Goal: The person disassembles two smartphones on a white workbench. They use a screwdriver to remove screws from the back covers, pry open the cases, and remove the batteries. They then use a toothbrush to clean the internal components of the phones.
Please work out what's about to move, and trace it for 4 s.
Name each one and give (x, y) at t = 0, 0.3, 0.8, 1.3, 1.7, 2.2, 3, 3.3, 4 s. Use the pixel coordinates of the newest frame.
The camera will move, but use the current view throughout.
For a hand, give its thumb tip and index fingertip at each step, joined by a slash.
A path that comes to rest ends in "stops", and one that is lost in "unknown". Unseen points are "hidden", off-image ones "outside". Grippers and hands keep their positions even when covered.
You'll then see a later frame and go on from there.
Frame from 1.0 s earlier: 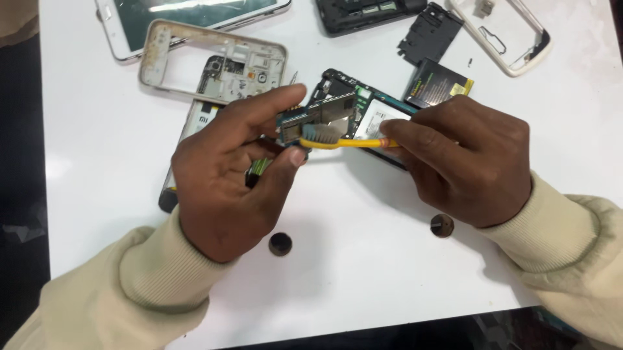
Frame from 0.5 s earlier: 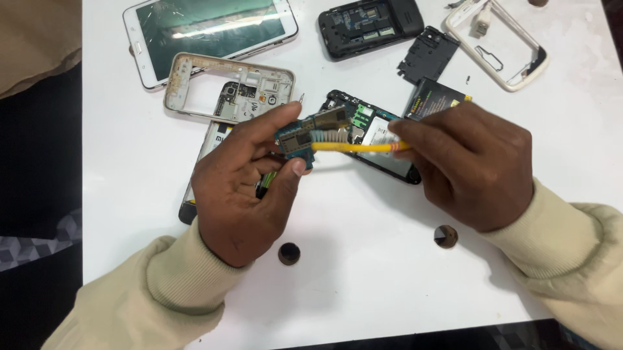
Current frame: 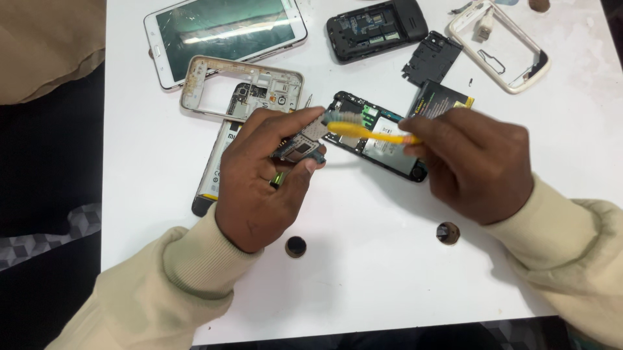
yellow toothbrush: (403, 140) (398, 149) (406, 150) (411, 143) (425, 136) (411, 135) (406, 150) (420, 142) (414, 143)
blue phone circuit board: (307, 139) (313, 142) (325, 147) (325, 160) (325, 146) (322, 134) (330, 149) (333, 144) (327, 138)
left hand: (311, 158)/(318, 111) (311, 165)/(325, 115) (316, 168)/(333, 117) (321, 161)/(330, 146) (310, 158)/(318, 167) (323, 154)/(326, 118) (328, 164)/(336, 110) (327, 163)/(332, 109) (326, 158)/(324, 104)
right hand: (404, 147)/(396, 130) (402, 150)/(396, 137) (402, 150)/(398, 132) (419, 129)/(411, 125) (426, 131)/(411, 124) (410, 138)/(410, 127) (403, 152)/(405, 140) (412, 142)/(420, 132) (408, 140)/(418, 131)

